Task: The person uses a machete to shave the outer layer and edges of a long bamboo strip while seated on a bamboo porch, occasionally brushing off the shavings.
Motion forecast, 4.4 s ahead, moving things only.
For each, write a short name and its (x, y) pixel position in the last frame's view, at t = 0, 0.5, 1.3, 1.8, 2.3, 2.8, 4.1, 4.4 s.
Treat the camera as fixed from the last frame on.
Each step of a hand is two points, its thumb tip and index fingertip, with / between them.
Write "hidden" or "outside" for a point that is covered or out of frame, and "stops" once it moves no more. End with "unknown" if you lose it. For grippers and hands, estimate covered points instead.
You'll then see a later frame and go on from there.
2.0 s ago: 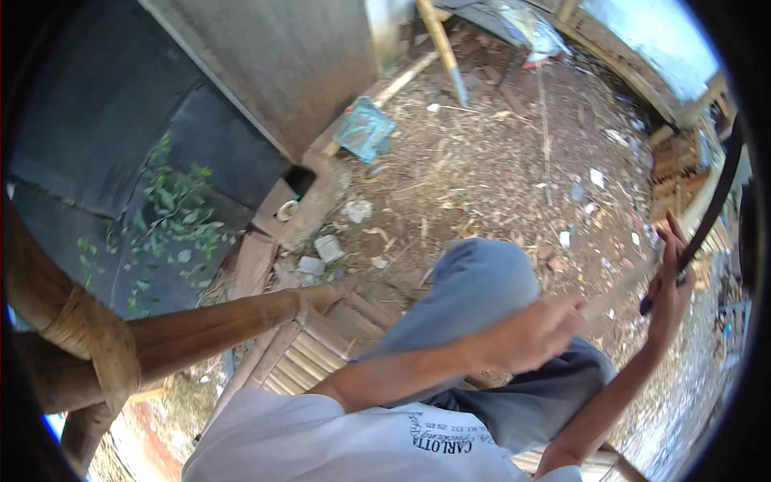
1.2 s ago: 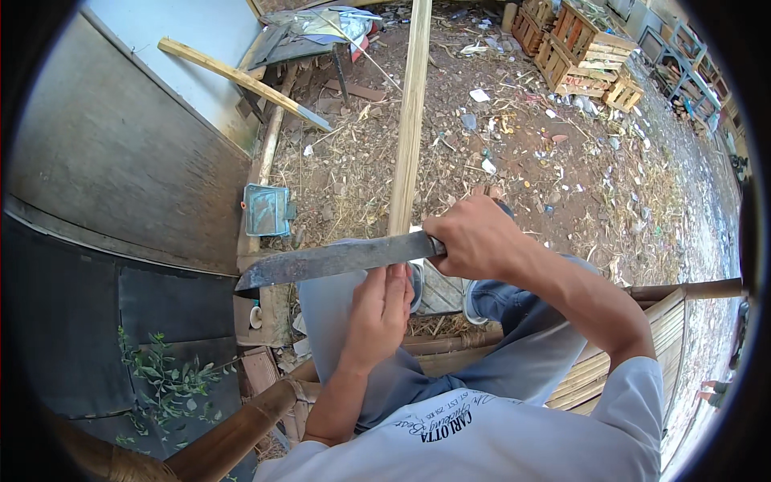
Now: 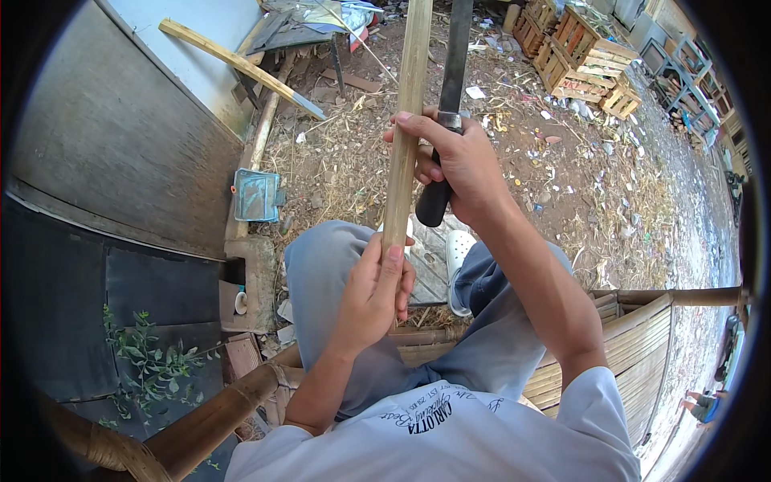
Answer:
machete with black handle: (452, 90) (457, 85) (468, 85) (461, 97) (493, 91) (480, 93) (466, 130) (467, 219)
long flat bamboo strip: (406, 139) (405, 134) (411, 146) (401, 167) (432, 156) (428, 142) (418, 199) (429, 244)
left hand: (395, 242)/(410, 244) (406, 229)/(407, 214) (505, 307)/(509, 246) (530, 425)/(623, 395) (421, 185)/(413, 174) (418, 210)/(420, 185) (416, 214)/(416, 203) (438, 264)/(442, 264)
right hand: (403, 114)/(400, 125) (415, 101)/(395, 111) (424, 107)/(414, 112) (428, 101)/(415, 111) (446, 101)/(436, 107) (443, 98)/(436, 103) (441, 113)/(440, 126) (453, 225)/(452, 233)

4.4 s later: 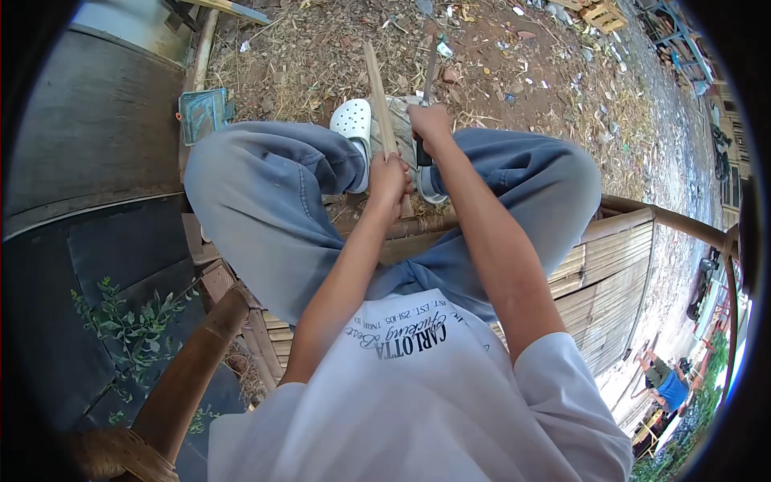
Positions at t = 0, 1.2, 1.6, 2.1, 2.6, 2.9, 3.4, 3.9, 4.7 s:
machete with black handle: (428, 96) (394, 156) stops
long flat bamboo strip: (385, 127) (386, 144) stops
left hand: (398, 147)/(403, 148) (383, 5)/(396, 11) (407, 70)/(416, 50) (415, 63)/(416, 46) (475, 55)/(464, 33) (388, 53)/(369, 58) (316, 9)/(304, 5) outside (194, 175)/(191, 132)
right hand: (412, 106)/(412, 115) (244, 60)/(237, 7) (346, 69)/(345, 52) (458, 35)/(444, 54) (397, 32)/(396, 33) (329, 74)/(319, 64) (343, 39)/(330, 10) outside (350, 161)/(349, 164)

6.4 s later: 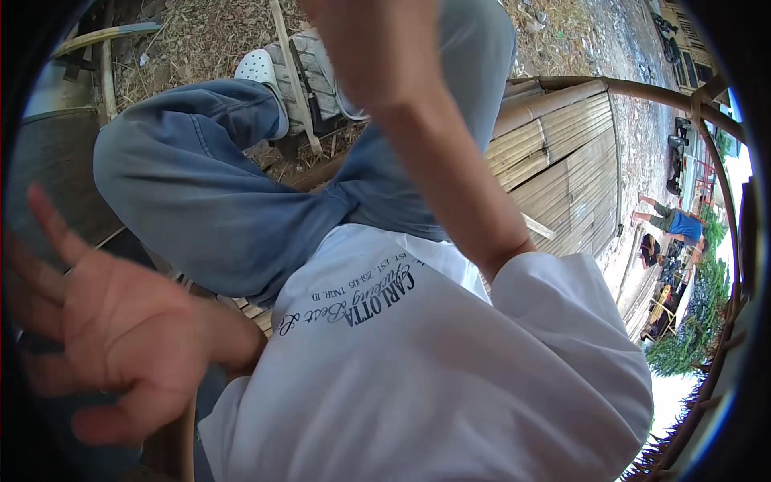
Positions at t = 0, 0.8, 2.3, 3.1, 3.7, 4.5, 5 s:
machete with black handle: (302, 82) (302, 82) (302, 82) (302, 82) (302, 82) (263, 3) hidden
long flat bamboo strip: (290, 66) (290, 66) (290, 66) (290, 66) (290, 66) outside hidden
right hand: outside (331, 165)/(324, 158) (476, 24)/(447, 19) (427, 58)/(431, 53) (590, 36)/(579, 20) outside unknown

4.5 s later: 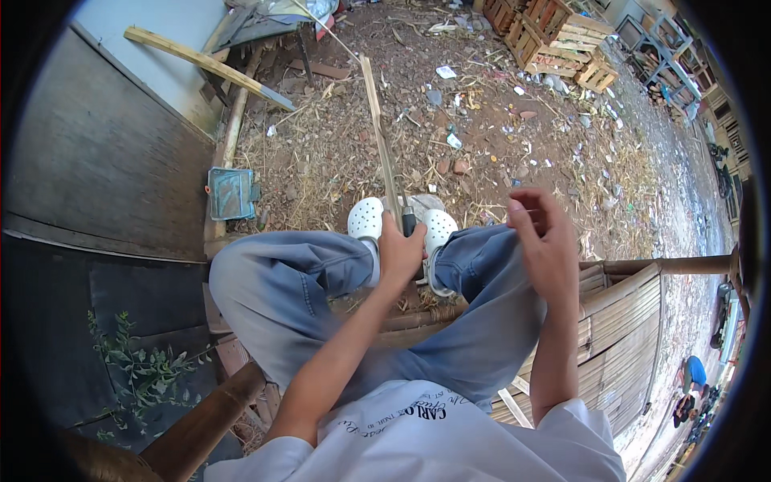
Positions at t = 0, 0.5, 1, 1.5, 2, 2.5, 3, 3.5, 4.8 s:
machete with black handle: (395, 175) (429, 59) (490, 13) (323, 120) (403, 25) (324, 119) (408, 43) (358, 53) (382, 48)
long flat bamboo strip: (383, 151) (368, 55) (378, 87) (383, 96) (370, 100) (374, 98) (392, 116) (374, 102) (364, 102)
left hand: (424, 221)/(406, 216) (399, 90)/(398, 92) (369, 90)/(390, 99) (362, 130)/(381, 153) (355, 128)/(371, 152) (366, 159)/(363, 171) (368, 168)/(363, 170) (348, 131)/(374, 156) (347, 146)/(358, 185)
right hand: (521, 198)/(521, 192) (411, 57)/(406, 81) (481, 61)/(492, 54) (406, 160)/(406, 149) (439, 92)/(446, 99) (415, 136)/(420, 134) (447, 103)/(451, 108) (402, 109)/(420, 95) (404, 84)/(438, 101)

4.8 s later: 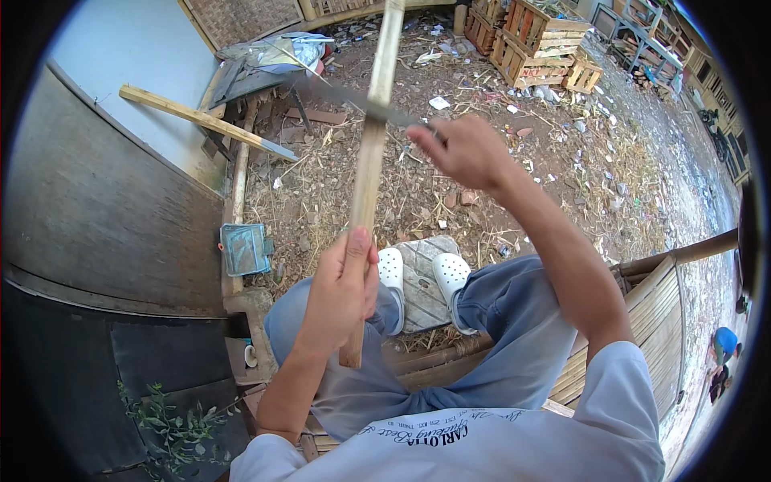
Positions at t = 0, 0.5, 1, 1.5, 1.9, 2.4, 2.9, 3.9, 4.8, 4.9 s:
machete with black handle: (379, 112) (390, 110) (430, 95) (428, 60) (404, 96) (433, 113) (345, 228) (377, 185) (347, 260) (357, 207)
long flat bamboo strip: (369, 169) (403, 191) (392, 181) (388, 185) (360, 180) (392, 180) (387, 185) (392, 216) (383, 213) (383, 213)
left hand: (361, 224)/(376, 259) (382, 245)/(387, 277) (372, 239)/(381, 270) (356, 232)/(369, 268) (345, 232)/(364, 266) (381, 227)/(398, 248) (368, 226)/(389, 263) (376, 247)/(389, 280) (379, 256)/(375, 252) (378, 253)/(372, 249)
right hand: (406, 148)/(440, 156) (416, 138)/(446, 154) (441, 121)/(467, 152) (447, 108)/(471, 139) (413, 127)/(436, 153) (396, 152)/(401, 163) (421, 218)/(434, 208) (448, 175)/(451, 172) (428, 229)/(435, 225) (432, 213)/(440, 210)

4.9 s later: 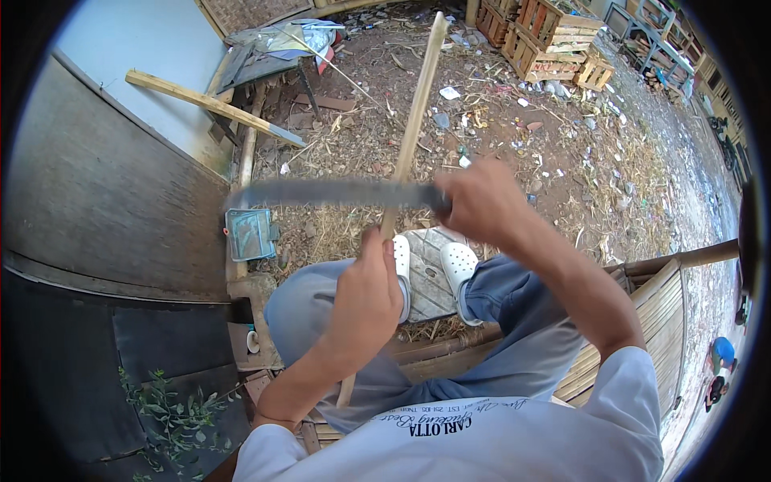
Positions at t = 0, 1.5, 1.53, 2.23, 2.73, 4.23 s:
machete with black handle: (367, 193) (515, 89) (518, 87) (373, 169) (389, 163) (372, 181)
long flat bamboo strip: (395, 199) (405, 251) (406, 251) (370, 263) (368, 276) (369, 277)
left hand: (389, 239)/(383, 235) (381, 302)/(392, 311) (379, 302)/(391, 313) (393, 208)/(390, 228) (397, 220)/(394, 239) (389, 220)/(398, 251)
right hand: (444, 201)/(452, 198) (491, 95)/(491, 118) (491, 94)/(491, 112) (436, 193)/(449, 186) (443, 174)/(454, 171) (440, 199)/(451, 192)

